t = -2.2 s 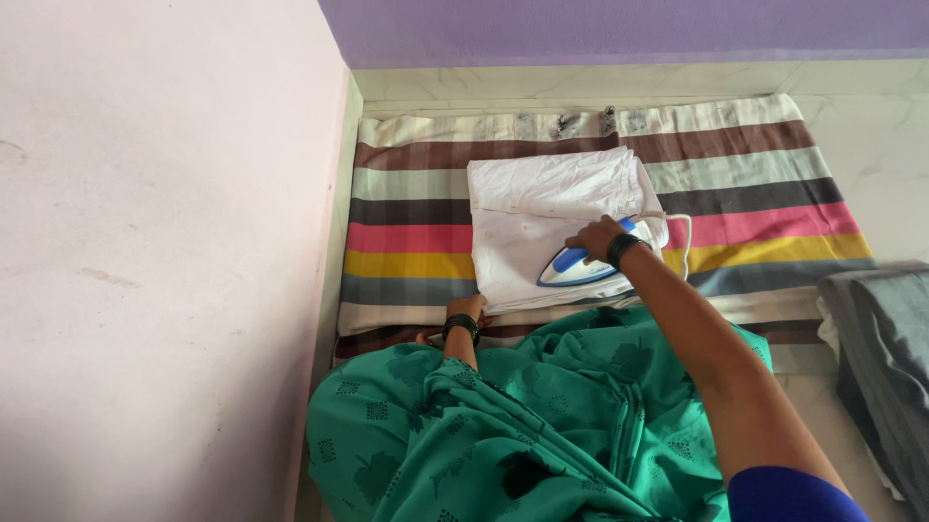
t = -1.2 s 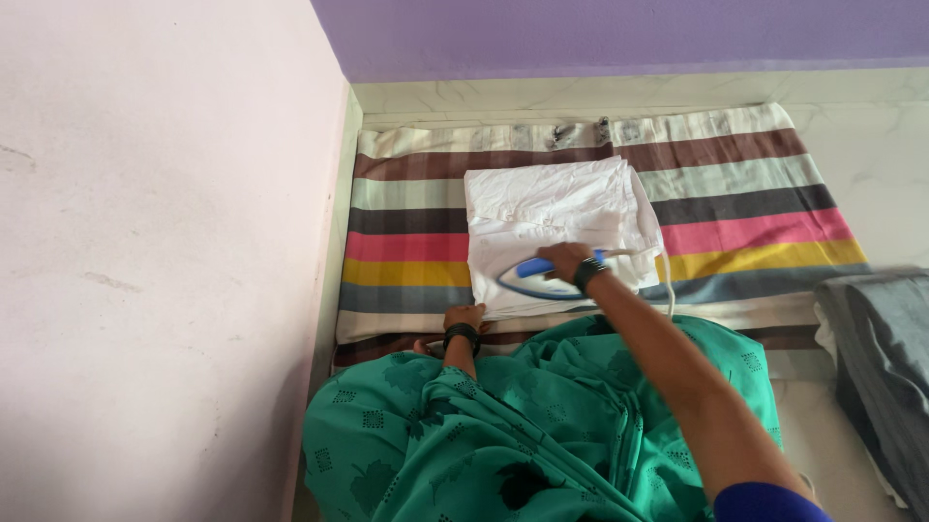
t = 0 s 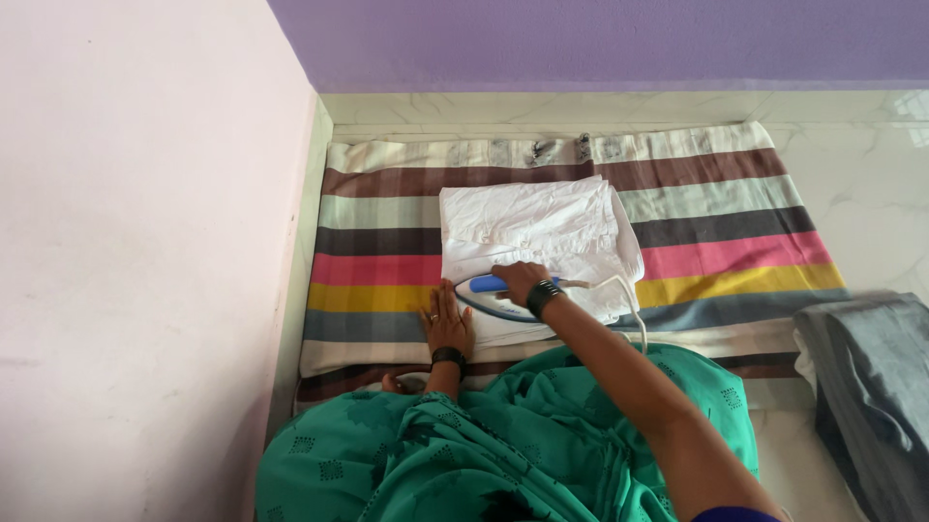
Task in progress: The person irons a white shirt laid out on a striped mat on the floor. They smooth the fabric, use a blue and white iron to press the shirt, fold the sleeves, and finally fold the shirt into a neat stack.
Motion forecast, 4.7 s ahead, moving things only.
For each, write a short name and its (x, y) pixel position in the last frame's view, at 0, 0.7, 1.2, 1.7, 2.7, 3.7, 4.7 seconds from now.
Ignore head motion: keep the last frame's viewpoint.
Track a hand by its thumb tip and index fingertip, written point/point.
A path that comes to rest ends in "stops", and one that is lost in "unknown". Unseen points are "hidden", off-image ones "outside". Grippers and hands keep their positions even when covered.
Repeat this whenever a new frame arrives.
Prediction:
blue and white iron: (508, 294) (559, 292) (632, 272) (631, 271) (571, 212) (524, 208) (516, 214)
left hand: (469, 306)/(447, 279) (477, 307)/(461, 278) (481, 307)/(460, 277) (444, 248)/(434, 230) (502, 275)/(490, 238) (497, 270)/(469, 236) (498, 268)/(460, 233)
right hand: (501, 295)/(501, 276) (559, 294)/(549, 276) (631, 265)/(641, 250) (630, 261)/(646, 247) (570, 196)/(575, 168) (520, 196)/(518, 169) (511, 213)/(495, 192)

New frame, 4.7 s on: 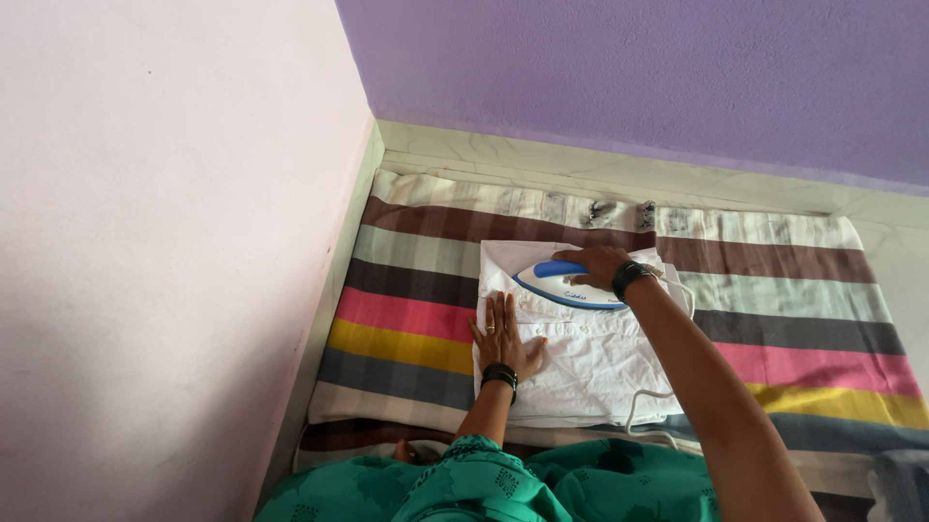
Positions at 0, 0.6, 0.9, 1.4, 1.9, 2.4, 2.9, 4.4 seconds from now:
blue and white iron: (570, 284) (559, 294) (584, 304) (539, 296) (603, 301) (553, 282) (615, 283) (549, 274)
right hand: (565, 283)/(552, 256) (553, 292)/(539, 268) (578, 301)/(567, 276) (535, 294)/(520, 271) (600, 298)/(592, 273) (549, 275)/(549, 250) (610, 277)/(608, 250) (550, 268)/(550, 243)

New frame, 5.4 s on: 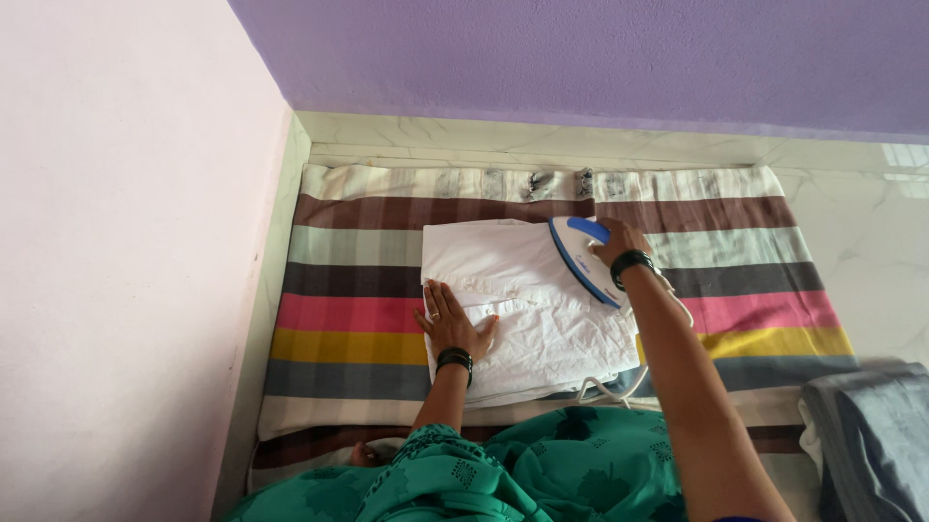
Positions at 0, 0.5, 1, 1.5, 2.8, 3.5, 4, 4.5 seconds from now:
blue and white iron: (589, 258) (605, 293) (649, 356) (732, 322) (736, 346) stops
white shirt: (528, 304) (528, 304) (528, 304) (528, 304) (529, 303) (529, 429) (512, 463) (506, 326)
left hand: (496, 318)/(439, 282) (497, 316)/(441, 282) (497, 316)/(442, 282) (496, 316)/(442, 281) (460, 241)/(451, 246) outside outside (501, 422)/(519, 414)
right hand: (588, 249)/(596, 222) (604, 285)/(609, 259) (650, 344)/(660, 326) (720, 333)/(740, 330) (764, 394)/(802, 392) (575, 368)/(545, 362) (546, 372)/(522, 372) (626, 307)/(605, 307)

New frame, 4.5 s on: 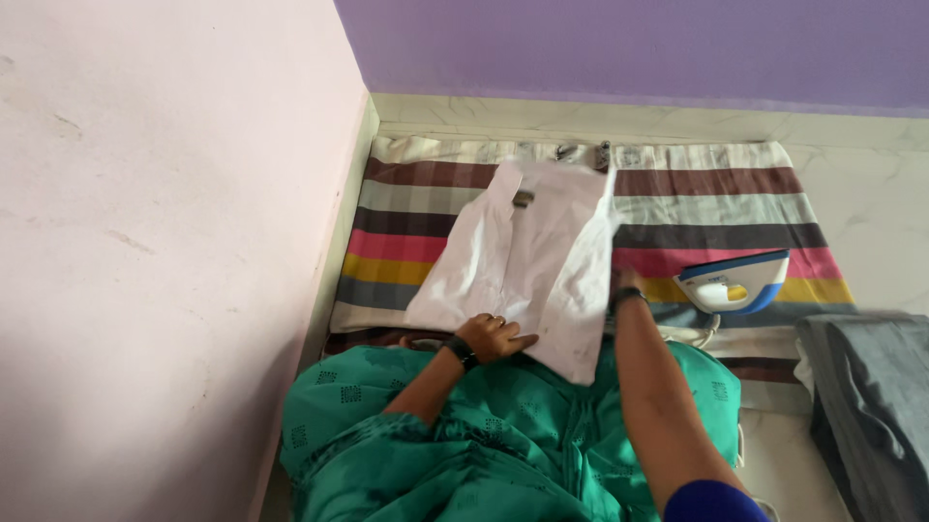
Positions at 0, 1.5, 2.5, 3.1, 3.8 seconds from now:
white shirt: (525, 271) (499, 285) (505, 291) (497, 285) (490, 292)
left hand: (517, 343)/(533, 338) (507, 238)/(489, 217) (437, 191)/(441, 199) (452, 215)/(442, 205) (490, 218)/(482, 216)
right hand: (635, 261)/(615, 261) (524, 238)/(533, 217) (583, 228)/(587, 219) (583, 220)/(594, 215) (526, 231)/(532, 212)

